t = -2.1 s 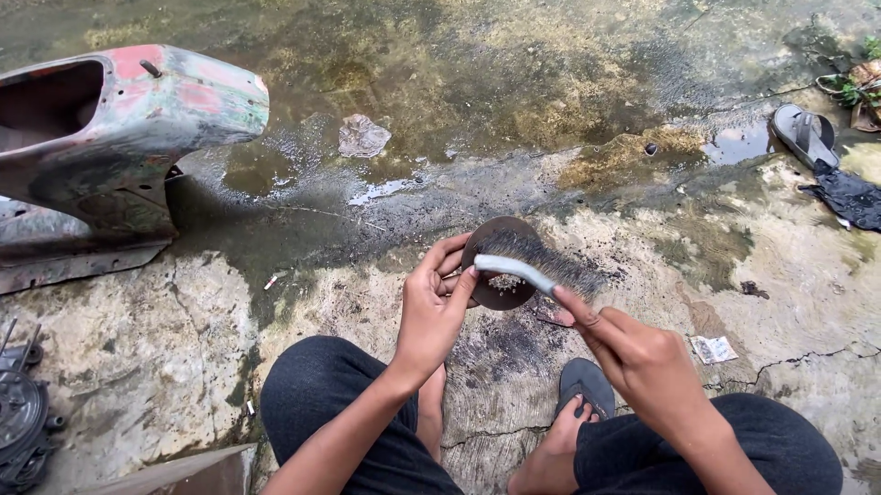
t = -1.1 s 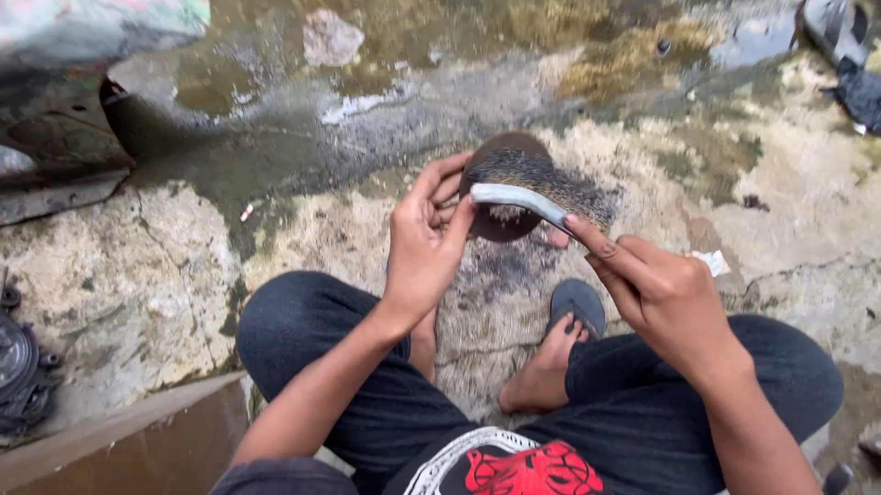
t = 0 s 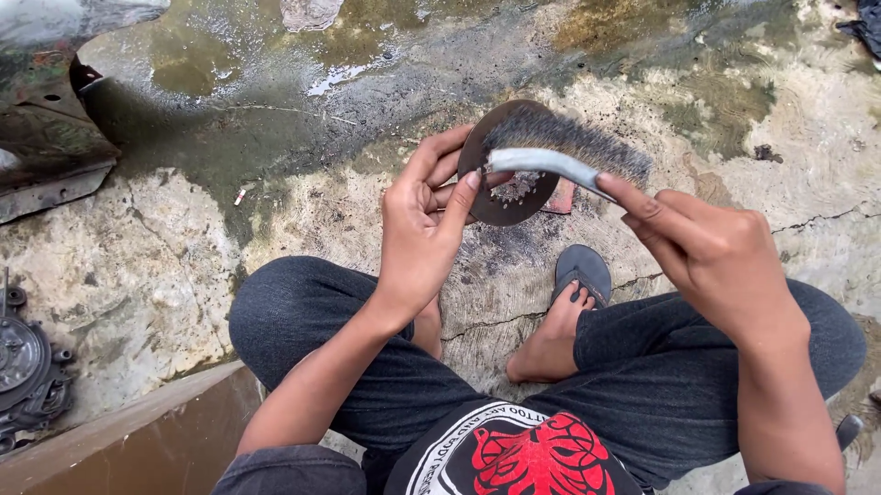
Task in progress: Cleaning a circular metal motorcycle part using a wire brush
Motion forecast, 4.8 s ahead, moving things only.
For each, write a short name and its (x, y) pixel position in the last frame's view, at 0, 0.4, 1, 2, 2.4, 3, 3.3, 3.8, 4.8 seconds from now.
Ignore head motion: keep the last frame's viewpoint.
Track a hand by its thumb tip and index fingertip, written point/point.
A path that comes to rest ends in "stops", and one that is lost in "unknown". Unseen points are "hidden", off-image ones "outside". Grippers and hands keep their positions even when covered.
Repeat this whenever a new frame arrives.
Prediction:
round toothed metal clutch plate: (511, 162) (516, 172) (510, 199) (495, 225) stops
wire brush with red handle: (589, 170) (602, 180) (586, 204) (543, 233) (532, 248) (535, 244) (536, 244) (551, 226) (549, 234)
left hand: (480, 176)/(476, 135) (488, 186)/(484, 141) (484, 211)/(481, 171) (468, 238)/(454, 203) (465, 244)/(451, 204) (465, 239)/(449, 203) stops
right hand: (632, 222)/(603, 184) (643, 235)/(617, 190) (623, 266)/(599, 219) (582, 285)/(546, 243) (574, 287)/(539, 246) (580, 281)/(545, 241) (579, 282)/(543, 241) (587, 281)/(554, 235) (589, 279)/(555, 237)

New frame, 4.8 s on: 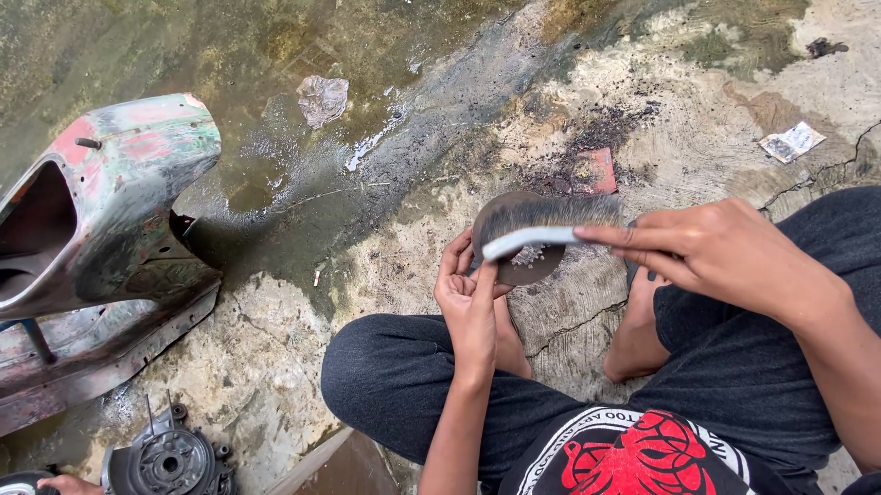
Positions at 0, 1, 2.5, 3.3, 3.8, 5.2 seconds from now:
wire brush with red handle: (573, 230) (583, 213) (580, 220) (579, 216) (575, 234) (577, 239)

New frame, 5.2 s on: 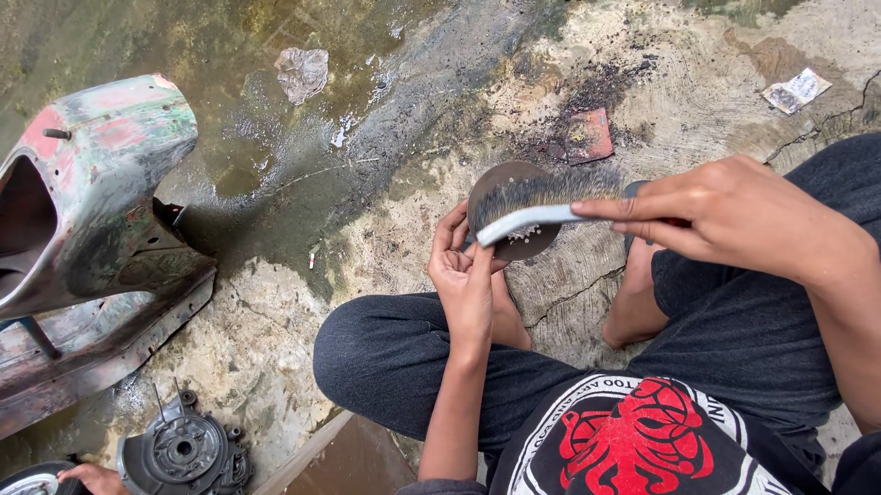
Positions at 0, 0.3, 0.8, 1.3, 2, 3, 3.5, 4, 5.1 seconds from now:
round toothed metal clutch plate: (515, 210) (514, 211) (545, 214) (560, 219) (489, 197) stops
wire brush with red handle: (570, 206) (566, 202) (604, 134) (610, 101) (551, 212) (552, 185) (549, 203) (558, 183) (551, 189)
left hand: (491, 233)/(468, 205) (488, 230)/(466, 204) (509, 238)/(490, 207) (539, 242)/(539, 220) (479, 233)/(466, 208) stops
right hand: (633, 230)/(575, 205) (629, 222)/(573, 201) (613, 194)/(606, 126) (625, 169)/(619, 122) (599, 232)/(556, 203) (599, 215)/(560, 183) (597, 228)/(552, 198) (607, 217)/(563, 189) (599, 215)/(555, 188)

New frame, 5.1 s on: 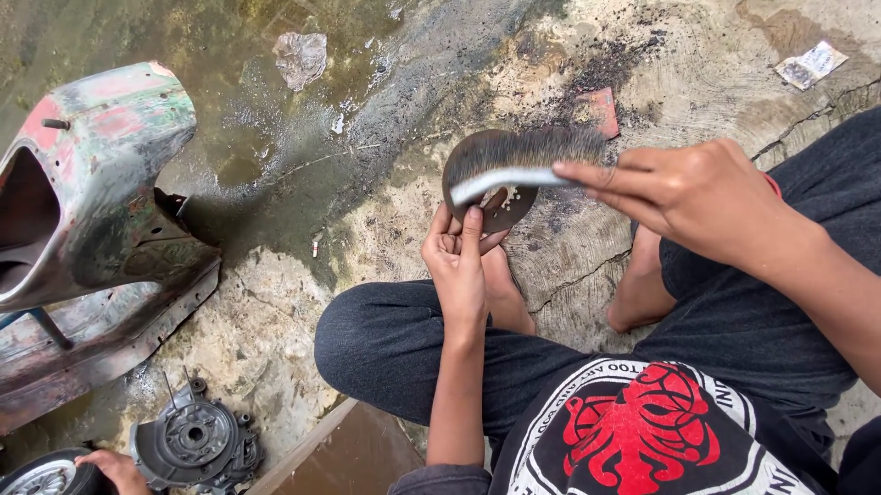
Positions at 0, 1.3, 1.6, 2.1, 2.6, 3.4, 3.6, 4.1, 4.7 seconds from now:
wire brush with red handle: (553, 169) (549, 192) (550, 196) (561, 160) (560, 156) (554, 170) (553, 185) (561, 159) (556, 170)
left hand: (477, 209)/(471, 186) (481, 216)/(476, 208) (481, 215)/(474, 198) (479, 210)/(475, 188) stops
right hand: (603, 195)/(557, 168) (600, 211)/(554, 184) (600, 213)/(555, 185) (610, 201)/(565, 167) (610, 194)/(566, 164) (604, 204)/(558, 169) (603, 208)/(556, 181) (611, 200)/(562, 171) (603, 204)/(558, 176)

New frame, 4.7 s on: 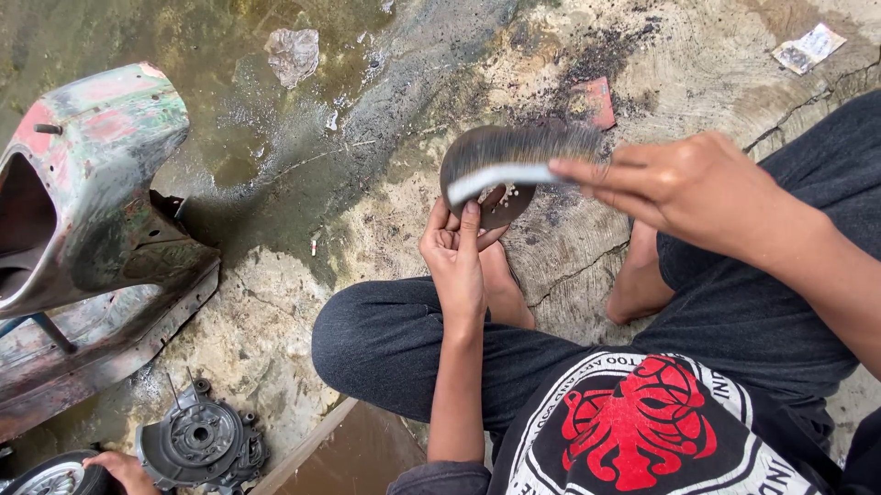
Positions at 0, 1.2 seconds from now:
wire brush with red handle: (549, 165) (589, 89)
left hand: (476, 206)/(470, 185) (491, 208)/(493, 185)
right hand: (598, 198)/(551, 171) (632, 145)/(605, 107)

